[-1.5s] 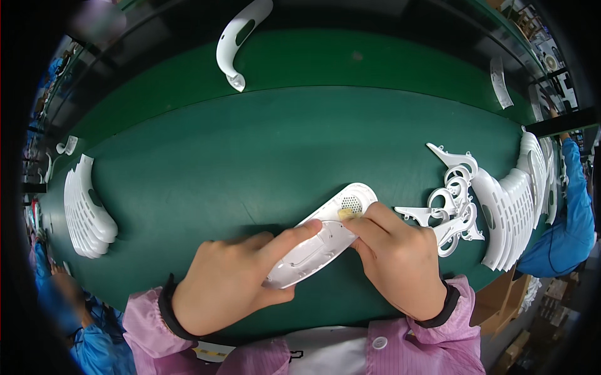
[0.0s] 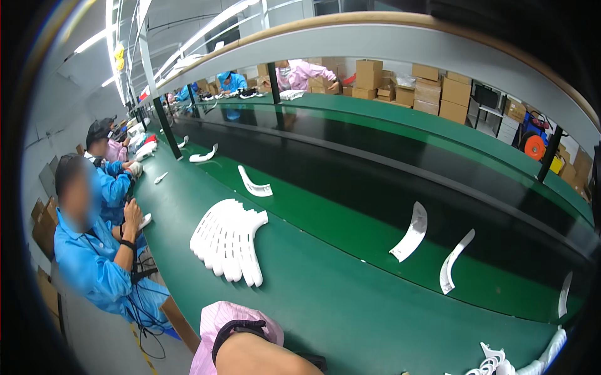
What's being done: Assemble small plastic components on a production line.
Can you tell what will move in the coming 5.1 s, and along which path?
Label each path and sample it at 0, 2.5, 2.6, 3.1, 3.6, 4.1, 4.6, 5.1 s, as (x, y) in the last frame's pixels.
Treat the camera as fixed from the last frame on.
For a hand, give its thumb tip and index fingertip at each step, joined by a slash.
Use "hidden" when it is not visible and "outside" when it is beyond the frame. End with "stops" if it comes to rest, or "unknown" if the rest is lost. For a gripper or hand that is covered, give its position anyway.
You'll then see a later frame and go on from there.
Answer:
left hand: outside (141, 369)/(149, 367) (145, 365)/(153, 363) (149, 344)/(156, 346) (140, 318)/(146, 324) (155, 305)/(159, 311) (291, 343)/(283, 299) (293, 342)/(276, 300)
right hand: outside outside outside outside/(357, 370) outside/(347, 363) (327, 371)/(336, 358) (333, 337)/(331, 338) (307, 342)/(309, 340)

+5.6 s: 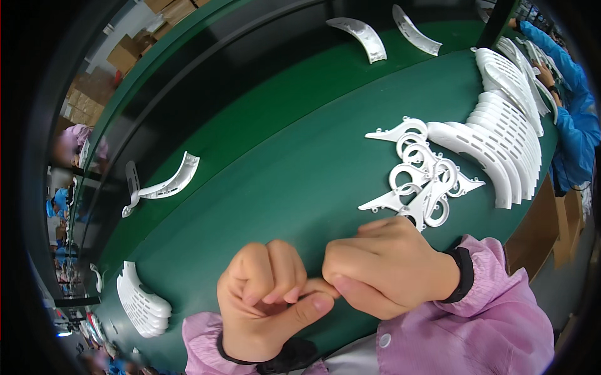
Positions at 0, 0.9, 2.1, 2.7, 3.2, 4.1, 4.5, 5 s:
white curved shell with grille: (175, 183) (176, 176) (354, 280) (316, 266) (316, 267) (317, 265) (345, 256) (347, 257)
white ring insert with pointed tail: (400, 131) (380, 121) (358, 156) (310, 247) (311, 257) (340, 239) (352, 232) (347, 239)
left hand: (325, 305)/(253, 304) (178, 171)/(171, 161) (351, 306)/(347, 269) (323, 307)/(282, 256) (327, 306)/(292, 260) (325, 291)/(315, 258) (348, 285)/(341, 248) (347, 285)/(341, 248)
right hand: (334, 280)/(340, 277) (402, 133)/(403, 126) (387, 161)/(393, 145) (360, 257)/(341, 246) (337, 267)/(326, 251) (339, 262)/(336, 251) (370, 261)/(358, 245) (369, 264)/(360, 243)

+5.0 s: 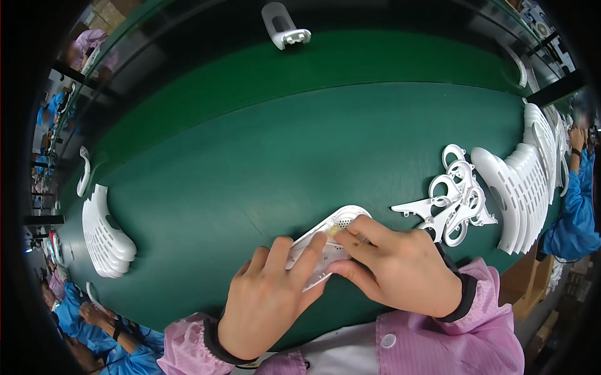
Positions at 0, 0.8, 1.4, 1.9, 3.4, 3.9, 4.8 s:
white curved shell with grille: (321, 248) (323, 245) (322, 241) (225, 48) (312, 206) (334, 185) (357, 199)
white ring insert with pointed tail: hidden hidden hidden hidden (390, 253) (400, 243) (425, 203)
left hand: (311, 280)/(318, 238) (308, 273)/(318, 232) (307, 277)/(329, 241) (226, 36)/(219, 25) (248, 200)/(239, 189) (352, 205)/(340, 168) (389, 214)/(352, 183)
right hand: (344, 265)/(343, 239) (368, 246)/(369, 238) (371, 249)/(366, 236) (450, 204)/(448, 189) (403, 268)/(392, 246) (410, 250)/(411, 235) (453, 210)/(459, 201)

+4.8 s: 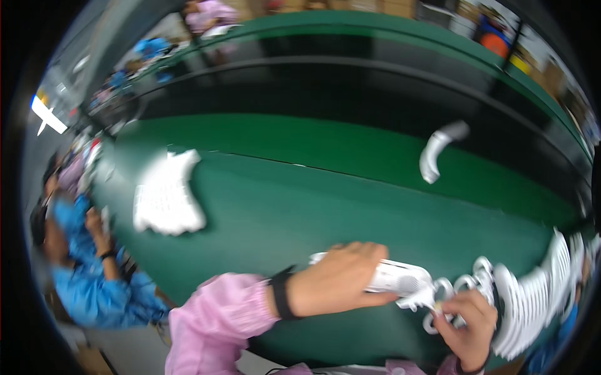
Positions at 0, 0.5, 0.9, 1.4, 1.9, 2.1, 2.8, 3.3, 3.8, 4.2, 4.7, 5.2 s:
white curved shell with grille: (376, 276) (388, 291) (393, 291) (392, 289) (391, 290) (388, 291) (379, 288) (382, 286) (381, 284) (390, 279) (401, 297) (397, 305)
white ring insert with pointed tail: (420, 300) (412, 293) (406, 298) (412, 282) (405, 290) (402, 294) (400, 297) (413, 299) (412, 295) hidden hidden hidden
left hand: (391, 296)/(378, 264) (389, 315)/(388, 275) (387, 312)/(394, 268) (387, 312)/(406, 263) (379, 311)/(399, 279) (377, 311)/(394, 284) (368, 304)/(392, 283) (384, 305)/(404, 283) (384, 301)/(407, 277) (400, 285)/(411, 272) (418, 311)/(432, 308) (422, 326)/(434, 319)
right hand: (438, 313)/(443, 307) (423, 314)/(429, 302) (417, 314)/(423, 300) (418, 306)/(424, 294) (398, 322)/(412, 298) (400, 320)/(410, 300) (405, 317)/(408, 307) (420, 312)/(420, 303) (421, 311)/(417, 297) (432, 304)/(440, 294) (439, 319)/(452, 319) (434, 328)/(447, 326)

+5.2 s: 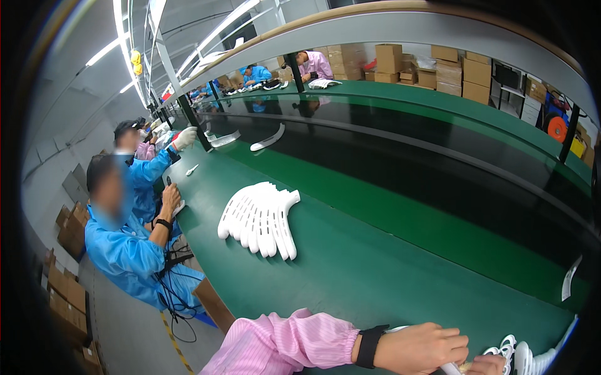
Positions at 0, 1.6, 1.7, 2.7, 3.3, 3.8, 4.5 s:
white curved shell with grille: (430, 349) (433, 366) (434, 369) (424, 373) (444, 349) (451, 351) (450, 353)
left hand: (445, 367)/(456, 362) (452, 370)/(462, 370) (453, 373)/(462, 374) outside (453, 353)/(469, 348) (444, 359)/(468, 356) (441, 360)/(467, 356)
right hand: (453, 373)/(465, 370) outside outside outside (471, 363)/(472, 338) (477, 363)/(484, 334) (475, 365)/(487, 334)

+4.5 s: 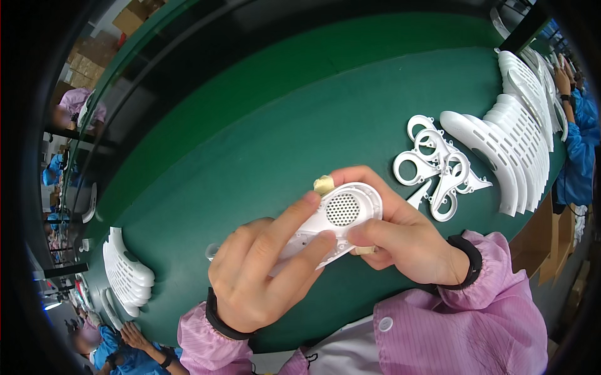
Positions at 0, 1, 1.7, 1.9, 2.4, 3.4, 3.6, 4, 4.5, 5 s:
white curved shell with grille: (310, 234) (217, 65) (222, 40) stops
white curved slotted shell: (88, 189) (88, 189) (88, 189) (88, 189) (88, 189) (88, 189) (88, 189) (88, 189) (115, 165) (126, 153)
white ring insert with pointed tail: hidden hidden hidden hidden (390, 145) (426, 131) (423, 142) (392, 159) (384, 152) (371, 143)
left hand: (307, 252)/(322, 235) (205, 84)/(204, 62) (116, 101)/(136, 79) (115, 108)/(130, 88) (86, 278)/(91, 280) unknown
right hand: (351, 237)/(323, 182) (314, 223)/(315, 176) (435, 142)/(422, 120) (412, 162)/(393, 138) (402, 152)/(389, 115) (416, 146)/(422, 131) (425, 142)/(432, 130) (409, 159)/(408, 149) (385, 149)/(390, 136) (394, 156)/(386, 95)

